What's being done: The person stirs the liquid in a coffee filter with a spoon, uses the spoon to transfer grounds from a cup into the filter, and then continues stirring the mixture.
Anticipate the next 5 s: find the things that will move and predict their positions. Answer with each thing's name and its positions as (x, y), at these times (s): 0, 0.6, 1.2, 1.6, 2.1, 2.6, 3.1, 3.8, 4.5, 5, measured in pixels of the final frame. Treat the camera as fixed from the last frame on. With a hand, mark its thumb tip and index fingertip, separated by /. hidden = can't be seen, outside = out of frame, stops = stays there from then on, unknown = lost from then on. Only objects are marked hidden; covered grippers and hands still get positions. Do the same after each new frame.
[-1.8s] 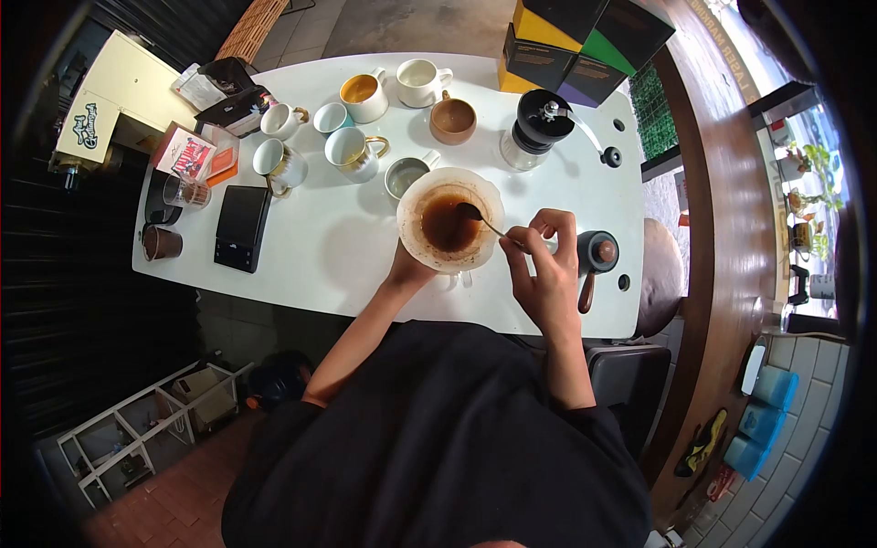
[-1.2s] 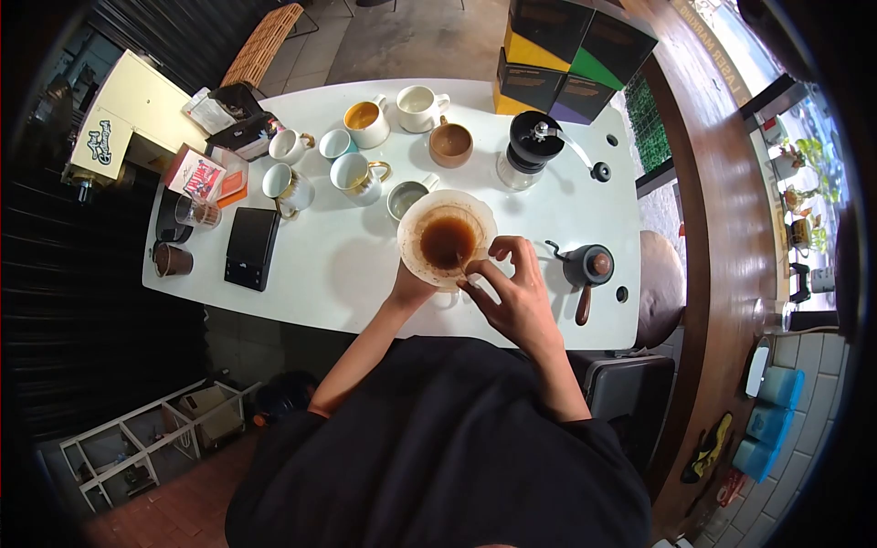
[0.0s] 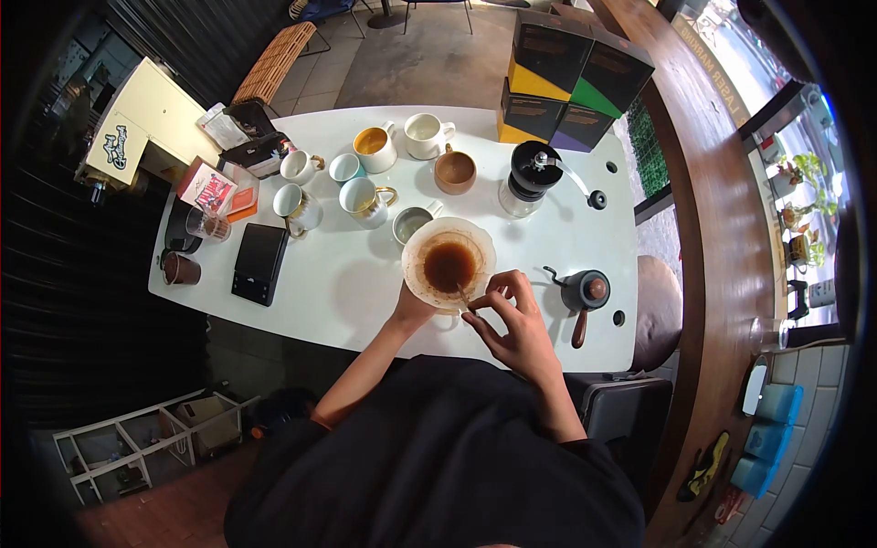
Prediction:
metal spoon: (463, 296) (455, 284) (461, 286) (461, 291) (455, 298) (448, 290) (453, 290) (451, 268) (457, 271) (452, 283)
right hand: (467, 317)/(478, 306) (452, 296)/(463, 290) (464, 295)/(473, 285) (462, 301)/(469, 286) (459, 314)/(460, 299) (450, 305)/(450, 289) (454, 303)/(461, 293) (458, 285)/(463, 275) (464, 287)/(473, 285) (452, 297)/(464, 294)

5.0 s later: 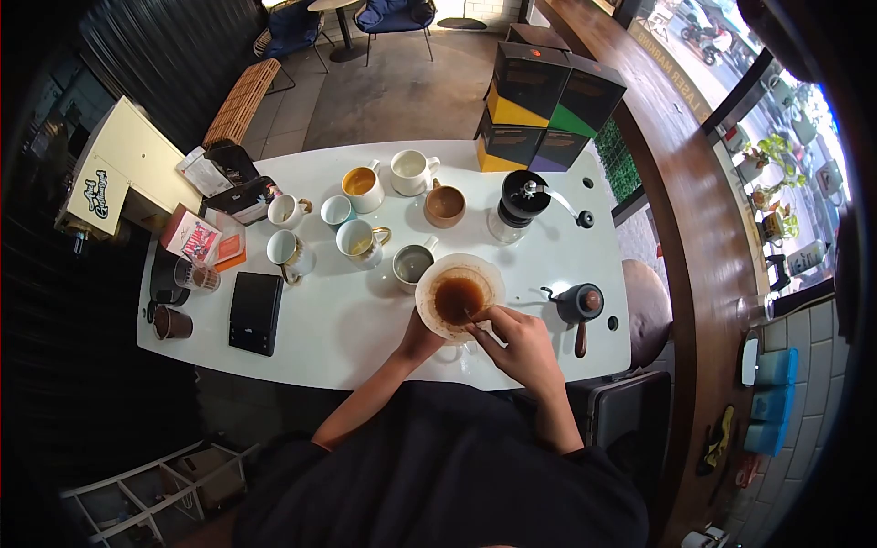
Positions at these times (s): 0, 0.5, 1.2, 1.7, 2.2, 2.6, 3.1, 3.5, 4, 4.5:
metal spoon: (469, 316) (476, 314) (467, 322) (468, 322) (472, 329) (476, 327) (482, 318) (482, 309) (487, 303) (474, 308)
right hand: (471, 330)/(481, 325) (481, 321)/(488, 316) (471, 342)/(478, 333) (477, 341)/(483, 331) (486, 345)/(489, 335) (495, 344)/(499, 339) (505, 317)/(503, 320) (525, 297)/(509, 315) (523, 298)/(511, 309) (510, 300)/(499, 314)

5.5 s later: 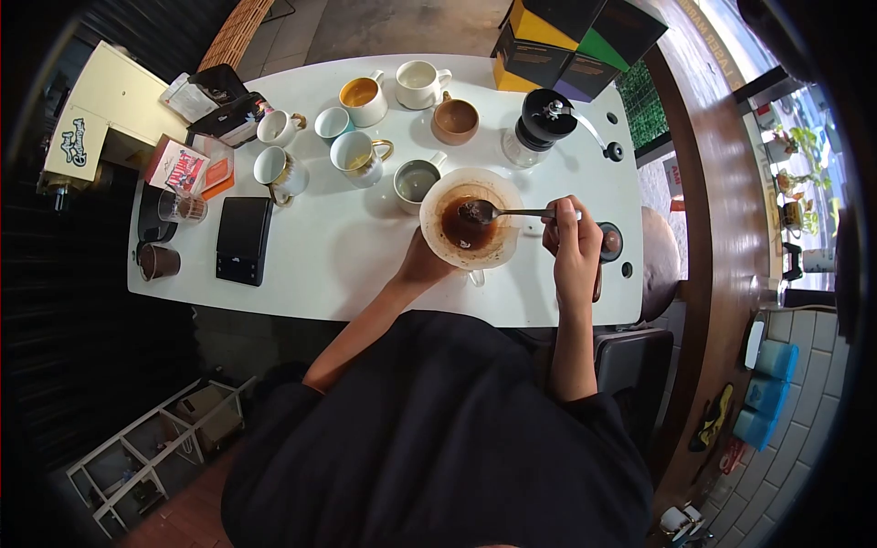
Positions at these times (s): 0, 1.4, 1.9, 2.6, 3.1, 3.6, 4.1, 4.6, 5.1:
metal spoon: (507, 212) (435, 261) (202, 284) (134, 270) (137, 249) (140, 263) (152, 270) (150, 267) (148, 263)
left hand: (483, 252)/(470, 205) (359, 313)/(357, 317) (219, 347)/(220, 350) (167, 358)/(170, 361) (174, 353)/(176, 355) (168, 332)/(155, 327) (164, 279)/(146, 248) (173, 273)/(151, 259) (170, 276)/(154, 257)
right hand: (566, 200)/(547, 218) (513, 219)/(487, 245) (220, 253)/(222, 269) (137, 278)/(139, 271) (140, 236)/(150, 252) (149, 255)/(152, 264) (158, 283)/(161, 293) (156, 278)/(154, 272) (151, 269)/(158, 267)

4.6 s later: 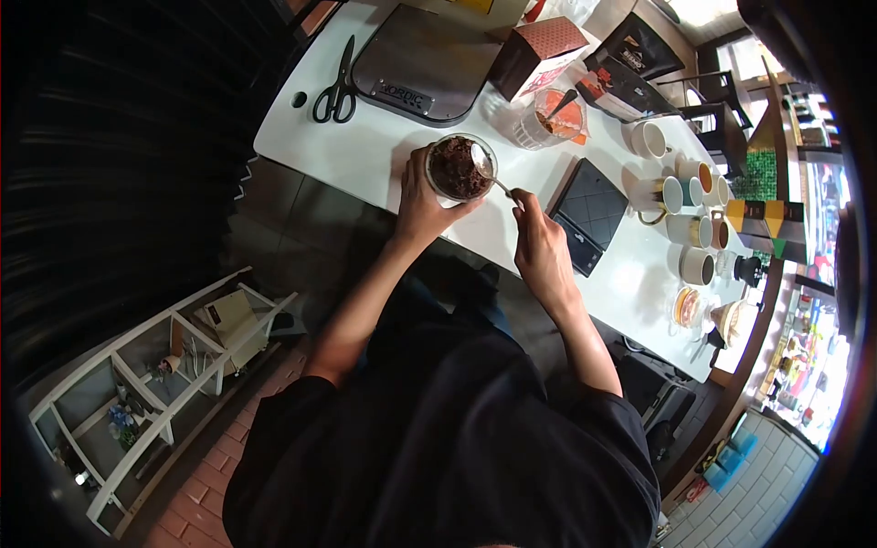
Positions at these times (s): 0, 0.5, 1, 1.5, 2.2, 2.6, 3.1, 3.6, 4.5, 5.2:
metal spoon: (495, 179) (491, 171) (479, 171) (483, 187) (485, 183) (474, 172) (499, 153) (500, 173) (464, 167) (489, 175)
left hand: (479, 197)/(437, 147) (487, 204)/(443, 147) (485, 203)/(456, 152) (487, 203)/(460, 152) stops
right hand: (516, 213)/(517, 201) (513, 192)/(518, 195) (507, 185)/(506, 208) (508, 197)/(507, 219) (508, 195)/(507, 216) (503, 185)/(499, 196) (525, 182)/(531, 179) (524, 196)/(515, 185) (495, 178)/(493, 180) (526, 186)/(525, 212)

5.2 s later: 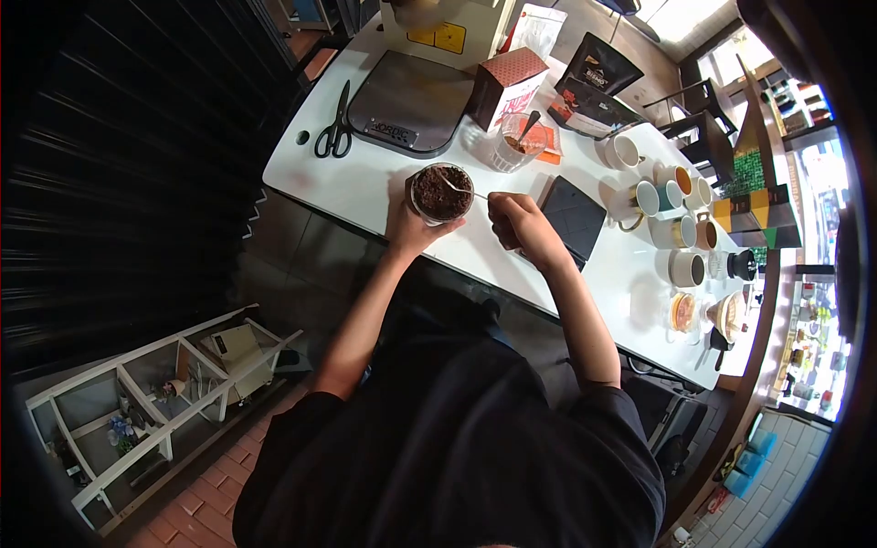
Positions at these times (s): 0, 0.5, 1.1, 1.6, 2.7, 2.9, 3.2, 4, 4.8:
metal spoon: (460, 189) (466, 205) (470, 214) (447, 208) (495, 205) (512, 212) (472, 203) (477, 199) (499, 221)
left hand: (467, 222)/(444, 180) (466, 223)/(442, 181) (465, 223)/(441, 182) (467, 222)/(442, 183) (425, 255)/(384, 210) (431, 275)/(408, 235) (449, 272)/(427, 238) (419, 284)/(407, 264) (443, 286)/(444, 276)
right hand: (494, 196)/(495, 219) (493, 215)/(502, 226) (495, 225)/(505, 235) (475, 217)/(482, 225) (518, 214)/(521, 243) (534, 225)/(536, 255) (494, 216)/(492, 235) (499, 209)/(509, 241) (532, 237)/(528, 273)

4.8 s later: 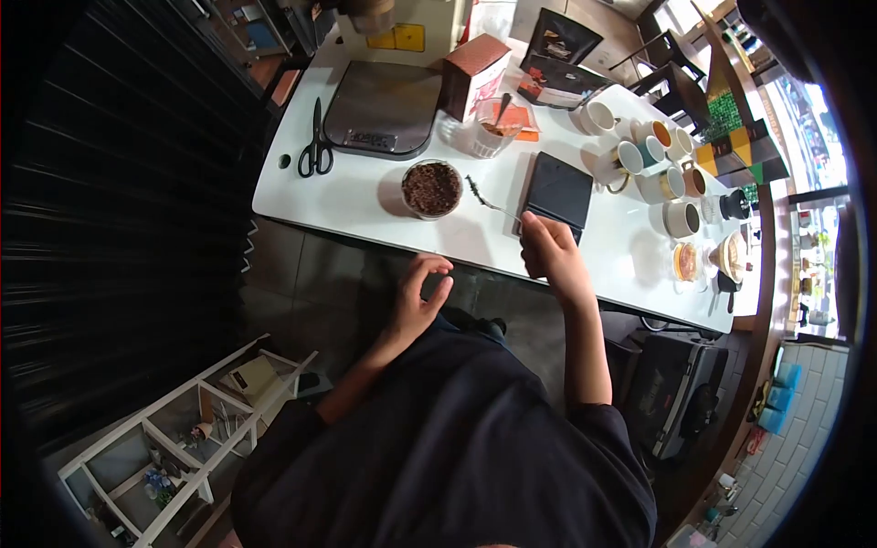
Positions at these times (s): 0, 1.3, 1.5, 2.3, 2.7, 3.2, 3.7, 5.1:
metal spoon: (492, 205) (750, 315) (754, 279) (757, 274) (752, 270) (744, 266) (741, 269) (747, 273)
left hand: (449, 279)/(448, 268) (715, 298)/(714, 292) (769, 363)/(768, 370) (819, 382)/(823, 393) (753, 322)/(753, 314) (719, 286)/(720, 244) (708, 278)/(712, 249) (709, 278)/(711, 248)
right hand: (526, 214)/(529, 250) (746, 337)/(741, 338) (755, 299)/(752, 299) (758, 287)/(759, 290) (753, 282)/(755, 281) (745, 276)/(748, 276) (741, 280)/(744, 278) (747, 282)/(752, 279)

